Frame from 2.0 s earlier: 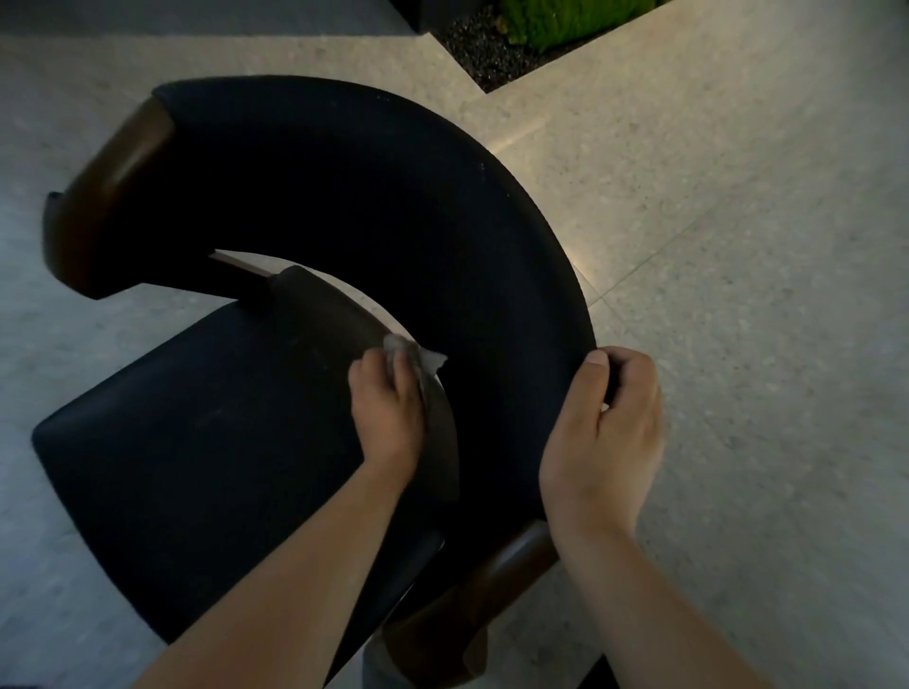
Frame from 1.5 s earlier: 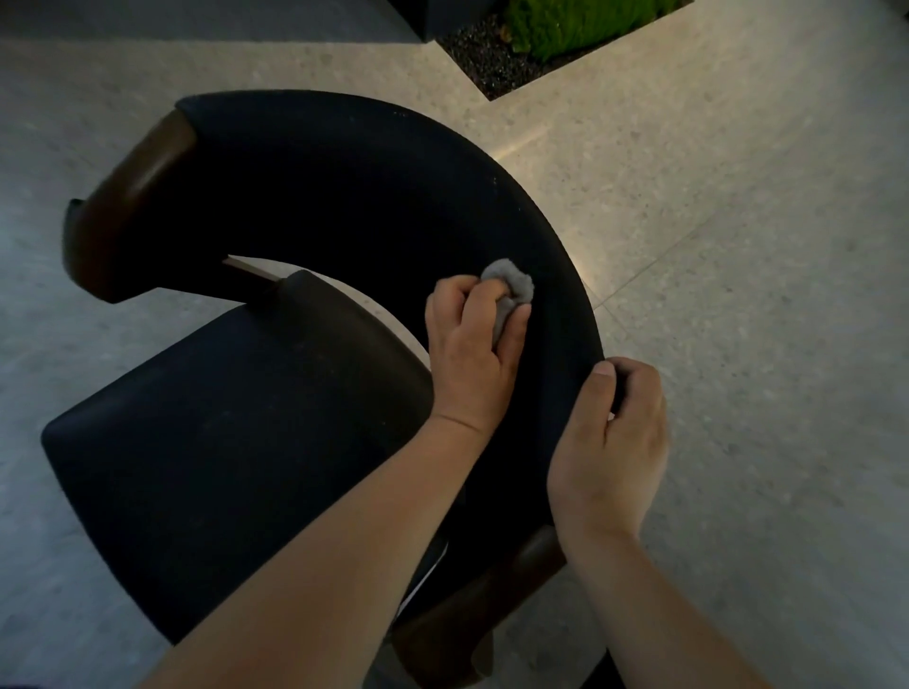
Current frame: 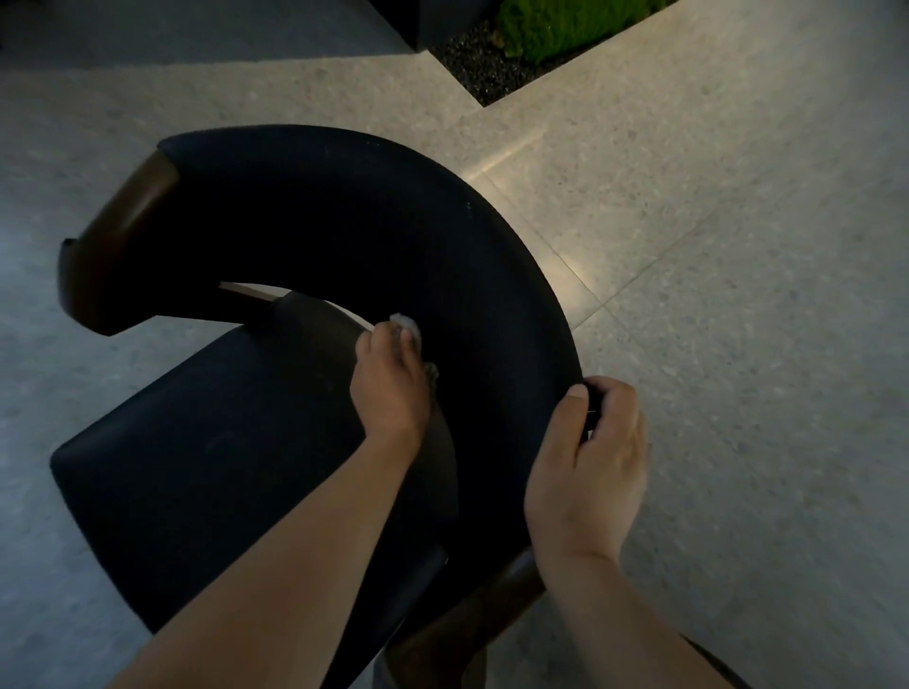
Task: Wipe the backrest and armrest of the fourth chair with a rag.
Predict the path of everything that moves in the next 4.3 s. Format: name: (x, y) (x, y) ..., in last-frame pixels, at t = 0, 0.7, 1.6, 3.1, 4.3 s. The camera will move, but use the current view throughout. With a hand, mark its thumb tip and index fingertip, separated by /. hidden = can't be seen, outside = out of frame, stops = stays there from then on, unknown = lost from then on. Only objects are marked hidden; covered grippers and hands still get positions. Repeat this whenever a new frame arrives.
gray rag: (411, 338) (454, 217) (427, 250) (378, 253) (412, 138)
left hand: (404, 328)/(408, 338) (440, 220)/(438, 208) (423, 240)/(404, 232) (379, 240)/(365, 252) (417, 128)/(387, 136)
right hand: (582, 391)/(569, 391) (565, 315)/(555, 315) (564, 315)/(554, 317) (566, 315)/(558, 317) (511, 230)/(503, 233)

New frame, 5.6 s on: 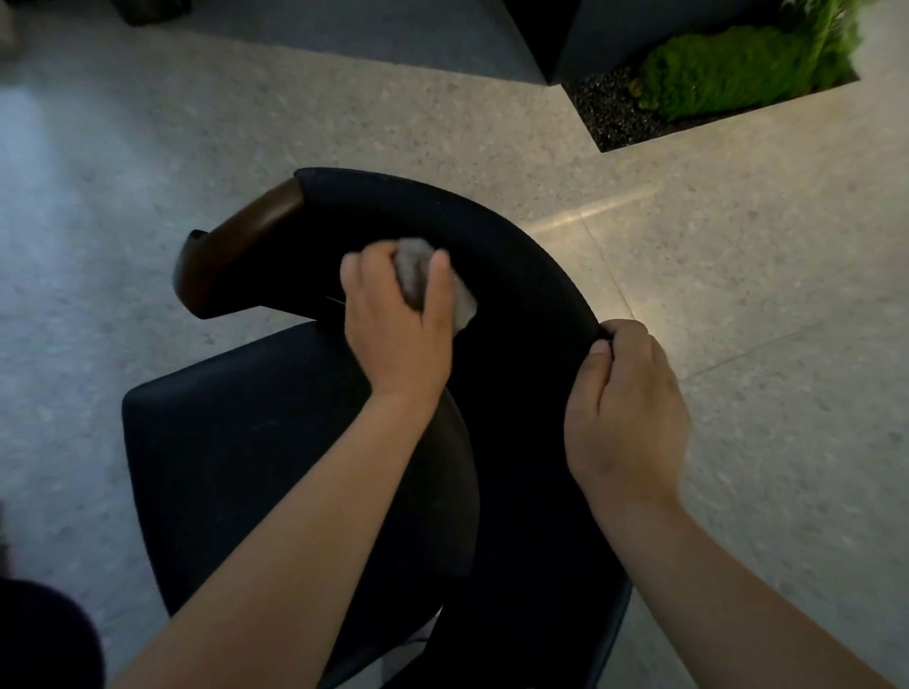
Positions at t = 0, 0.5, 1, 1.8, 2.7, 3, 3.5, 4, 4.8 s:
gray rag: (426, 278) (429, 239) (419, 371) (417, 206) (355, 181) (361, 213) (372, 296) (392, 315) (404, 427)
left hand: (432, 252)/(407, 258) (437, 224)/(412, 235) (412, 355)/(408, 369) (422, 184)/(397, 187) (352, 158)/(320, 155) (370, 199)/(328, 191) (377, 295)/(356, 288) (388, 305)/(379, 303) (414, 398)/(388, 379)

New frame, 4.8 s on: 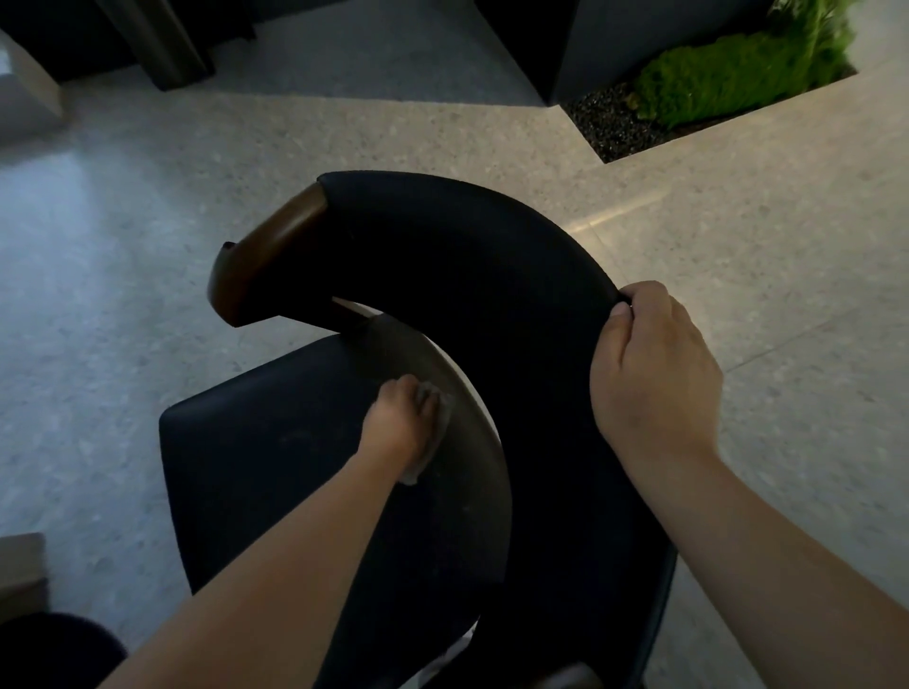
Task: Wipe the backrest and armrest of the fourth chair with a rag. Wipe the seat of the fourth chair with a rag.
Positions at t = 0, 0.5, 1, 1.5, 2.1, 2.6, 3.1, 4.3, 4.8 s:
gray rag: (430, 423) (401, 377) (367, 313) (340, 297) (229, 298) (205, 318) (298, 346) (378, 342) (393, 321)
left hand: (438, 393)/(412, 378) (378, 355)/(381, 331) (262, 346)/(269, 325) (233, 311)/(222, 248) (203, 316)/(200, 261) (133, 377)/(137, 335) (166, 344)/(169, 303) (286, 484)/(240, 407) (288, 484)/(242, 407)
right hand: (627, 307)/(621, 305) (431, 404)/(435, 323) (377, 316)/(378, 270) (349, 316)/(349, 283) (232, 300)/(237, 277) (202, 322)/(200, 297) (313, 333)/(320, 318) (376, 349)/(381, 326) (391, 320)/(390, 306)

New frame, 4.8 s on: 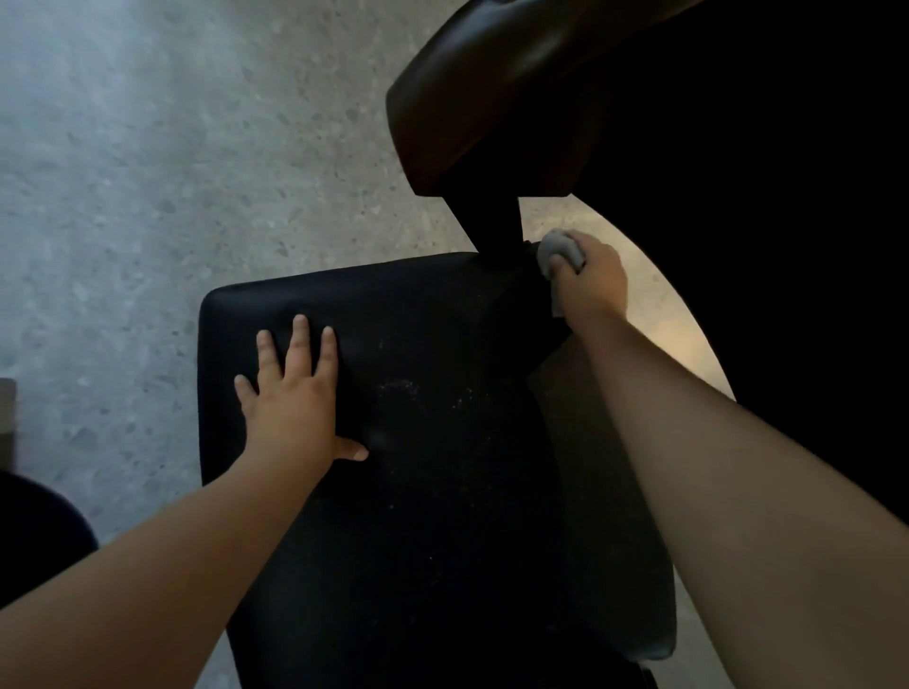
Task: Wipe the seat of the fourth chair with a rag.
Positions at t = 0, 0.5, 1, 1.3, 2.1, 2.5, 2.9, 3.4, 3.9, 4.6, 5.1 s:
gray rag: (560, 259) (561, 262) (511, 267) (430, 382) (413, 298) (424, 272) (366, 273) (339, 287) (266, 289) (188, 438) (229, 491)
left hand: (368, 447)/(325, 320) (368, 447)/(326, 321) (367, 448)/(325, 321) (368, 446)/(325, 321) (309, 461)/(222, 352) (311, 459)/(226, 357) (311, 458)/(224, 356) (313, 458)/(226, 357) (223, 478)/(185, 420) (174, 512)/(174, 482) (189, 521)/(190, 486)
right hand: (561, 256)/(560, 235) (562, 263)/(571, 234) (516, 273)/(510, 238) (435, 381)/(417, 354) (417, 300)/(409, 271) (428, 268)/(419, 244) (355, 278)/(361, 245) (335, 281)/(326, 261) (262, 288)/(253, 274) (191, 450)/(174, 441) (231, 490)/(204, 481)

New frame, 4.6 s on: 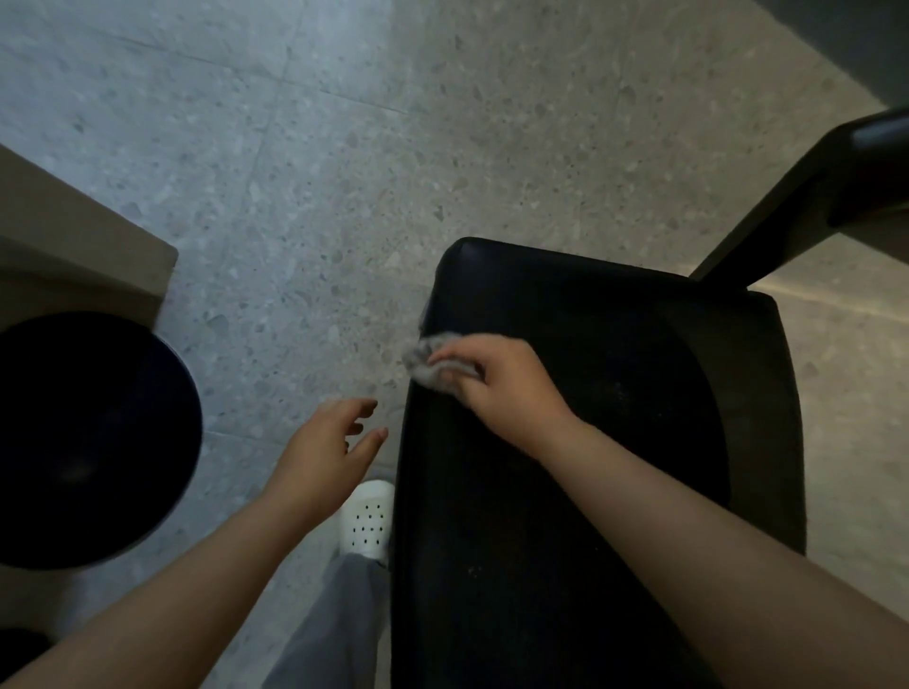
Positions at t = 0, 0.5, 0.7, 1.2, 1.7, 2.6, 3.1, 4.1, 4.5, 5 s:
gray rag: (438, 364) (469, 424) (604, 305) (645, 328) (695, 348) (716, 396) (748, 399) (804, 393) (801, 420) (793, 454)
left hand: (382, 423)/(376, 396) (401, 436)/(396, 405) (413, 434)/(408, 398) (477, 440)/(476, 385) (518, 436)/(517, 375) (557, 447)/(541, 367) (556, 442)/(540, 367) (610, 463)/(615, 384) stops
right hand: (438, 375)/(424, 362) (469, 423)/(452, 407) (605, 301)/(600, 278) (648, 331)/(640, 308) (702, 347)/(694, 327) (724, 396)/(715, 370) (759, 398)/(752, 372) (812, 409)/(799, 388) (821, 427)/(810, 405) (815, 462)/(803, 439)

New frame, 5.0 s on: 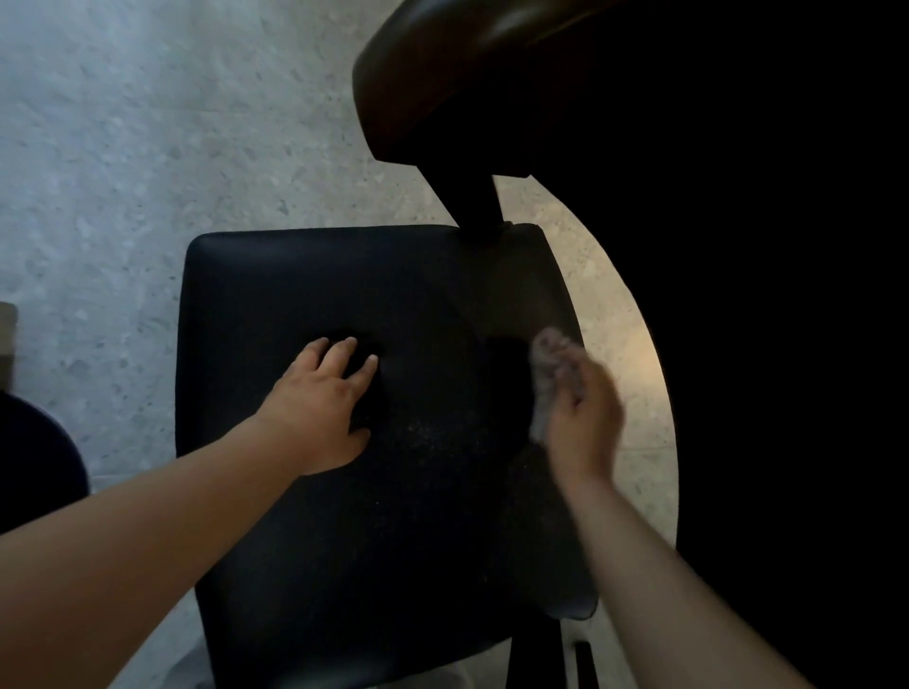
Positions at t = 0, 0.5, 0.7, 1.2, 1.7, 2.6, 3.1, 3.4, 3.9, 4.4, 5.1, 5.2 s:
gray rag: (550, 372) (544, 402) (578, 344) (595, 376) (558, 370) (498, 371) (480, 365) (405, 445) (373, 430) (343, 402) (307, 380) (265, 443)
left hand: (375, 428)/(378, 344) (373, 430)/(377, 345) (374, 430)/(378, 346) (372, 432)/(375, 347) (360, 446)/(366, 347) (332, 499)/(317, 355) (290, 531)/(239, 392) (275, 534)/(215, 403) (252, 538)/(188, 420) (234, 531)/(168, 422) (207, 534)/(142, 433) (199, 532)/(135, 433)
right hand: (566, 375)/(558, 355) (559, 401)/(546, 387) (592, 350)/(580, 337) (605, 384)/(596, 368) (568, 384)/(549, 369) (508, 384)/(493, 370) (488, 378)/(474, 364) (420, 443)/(398, 425) (385, 429)/(368, 406) (358, 410)/(343, 394) (315, 412)/(302, 392) (288, 470)/(265, 451)

